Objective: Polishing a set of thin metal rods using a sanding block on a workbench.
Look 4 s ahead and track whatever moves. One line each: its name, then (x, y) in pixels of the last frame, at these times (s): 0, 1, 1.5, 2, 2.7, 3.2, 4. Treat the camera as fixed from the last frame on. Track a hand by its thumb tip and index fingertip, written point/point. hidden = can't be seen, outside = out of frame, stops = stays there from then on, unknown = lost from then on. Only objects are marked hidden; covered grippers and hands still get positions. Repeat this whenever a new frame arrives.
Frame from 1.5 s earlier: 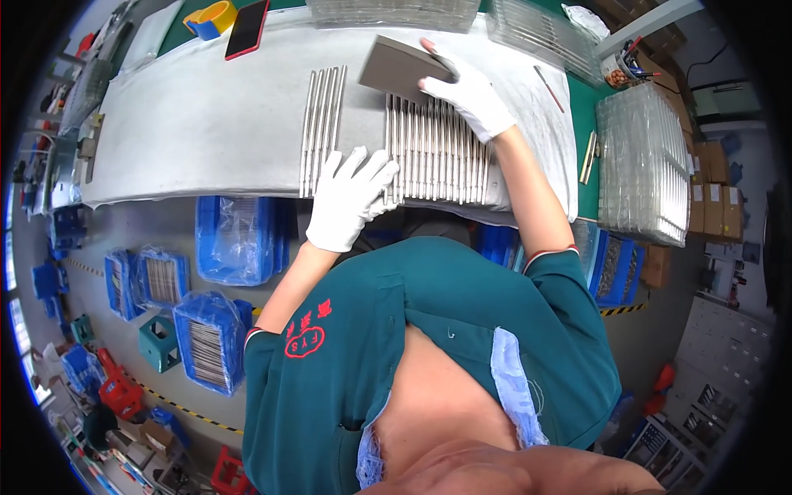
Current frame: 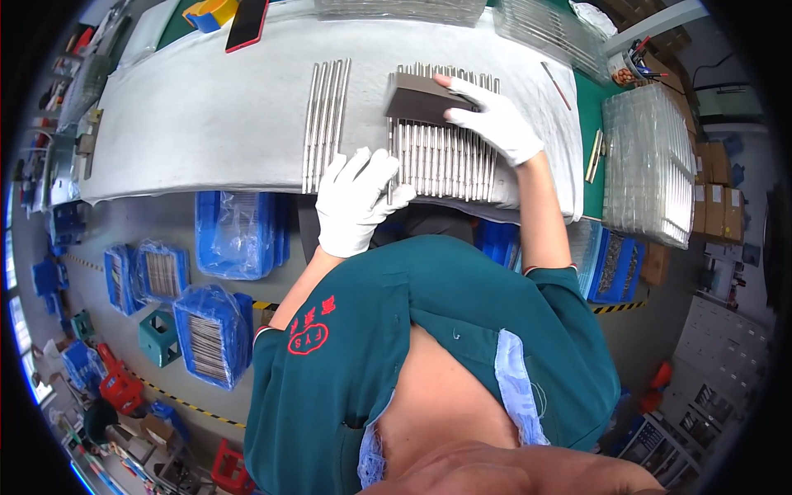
dark gray sanding block: (424, 99) (530, 55) (539, 56) stops
small bunch of thin metal rods: (325, 124) (325, 124) (325, 124) (325, 124) (340, 124) (342, 123) (315, 120)
left hand: (415, 186)/(391, 164) (405, 202)/(394, 145) (418, 224)/(417, 157) (418, 227)/(412, 159) (383, 212)/(362, 152) (381, 214)/(359, 154) (420, 217)/(418, 153)
right hand: (447, 114)/(437, 80) (530, 72)/(558, 58) (538, 73)/(567, 62) stops

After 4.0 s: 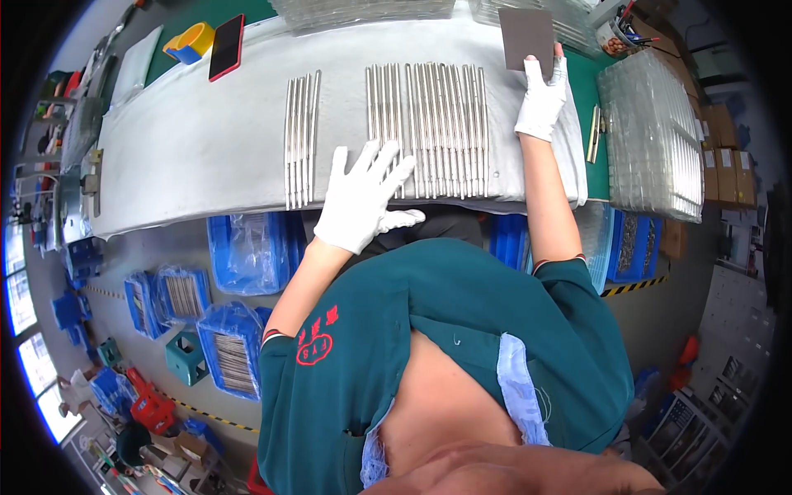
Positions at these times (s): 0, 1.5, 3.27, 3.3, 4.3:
large bunch of thin metal rods: (428, 130) (438, 128) (404, 127) (403, 127) (384, 129)
left hand: (419, 219)/(409, 155) (449, 221)/(459, 156) (442, 221)/(448, 157) (437, 221)/(440, 156) (434, 204)/(431, 141)

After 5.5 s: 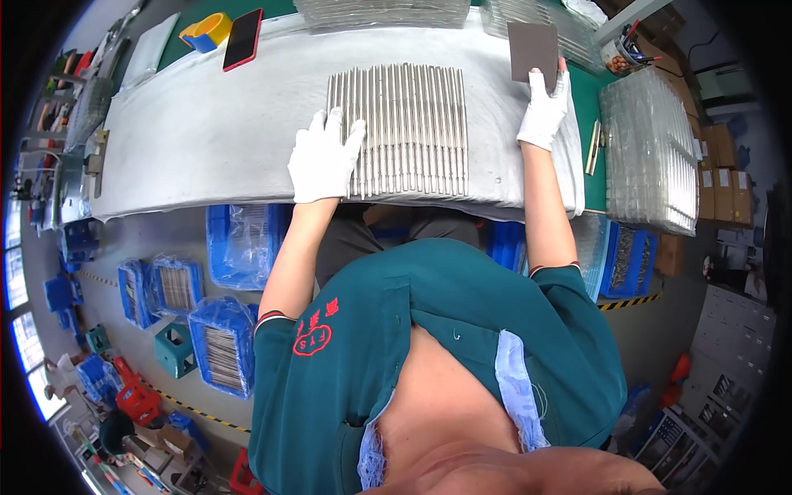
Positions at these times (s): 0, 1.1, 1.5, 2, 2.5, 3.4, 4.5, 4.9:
dark gray sanding block: (533, 52) (530, 53) (350, 50) (335, 66) (425, 85) (402, 101) (399, 103) (509, 47)
left hand: (360, 131)/(337, 113) (395, 203)/(380, 143) (395, 205)/(389, 160) (384, 208)/(391, 165) (397, 208)/(391, 171) (414, 203)/(400, 181) (416, 207)/(401, 176) (400, 208)/(394, 170)
right hand: (533, 69)/(557, 57) (528, 68)/(552, 54) (368, 54)/(366, 26) (348, 69)/(340, 43) (442, 98)/(439, 59) (430, 110)/(409, 80) (426, 112)/(408, 82) (511, 69)/(538, 39)

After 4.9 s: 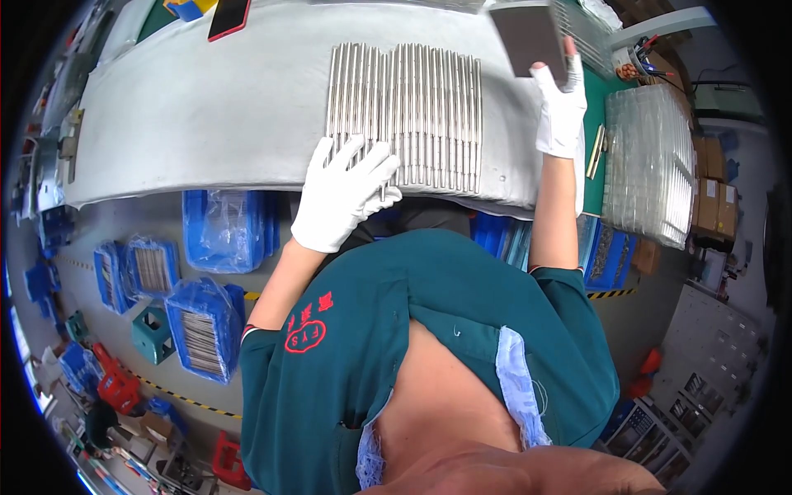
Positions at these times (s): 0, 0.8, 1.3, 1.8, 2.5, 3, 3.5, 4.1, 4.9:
dark gray sanding block: (528, 41) (546, 48) (542, 48) (538, 48) (537, 46) (535, 47) (534, 46) (418, 121) (578, 40)
left hand: (396, 199)/(392, 158) (388, 201)/(372, 137) (394, 202)/(385, 132) (432, 204)/(440, 138) (466, 209)/(485, 163) (382, 183)/(369, 129) (343, 172)/(312, 128) (263, 92)/(308, 72) (262, 94)/(312, 74)
right hand: (527, 65)/(560, 38) (543, 65)/(575, 55) (539, 64)/(574, 54) (537, 63)/(570, 53) (535, 63)/(569, 52) (532, 62)/(564, 50) (530, 64)/(564, 50) (444, 142)/(431, 107) (563, 59)/(595, 52)

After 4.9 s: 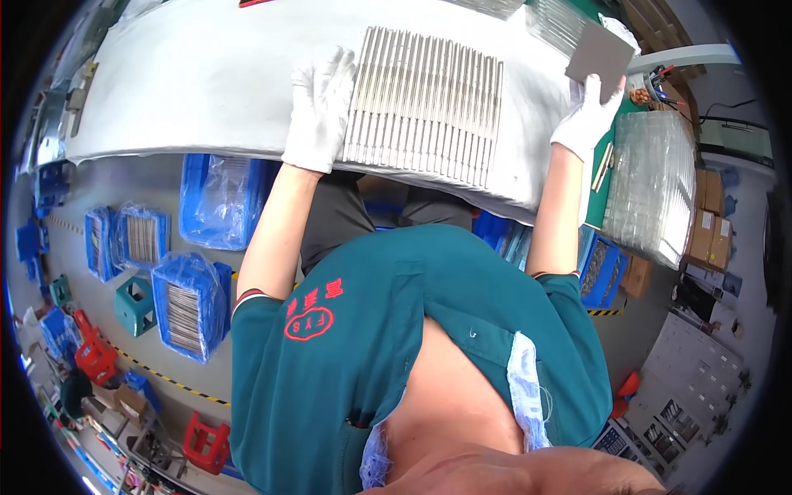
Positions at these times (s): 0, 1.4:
dark gray sanding block: (599, 58) (573, 56)
left hand: (291, 61)/(340, 52) (428, 70)/(442, 38)
right hand: (584, 74)/(614, 72) (568, 73)/(589, 68)

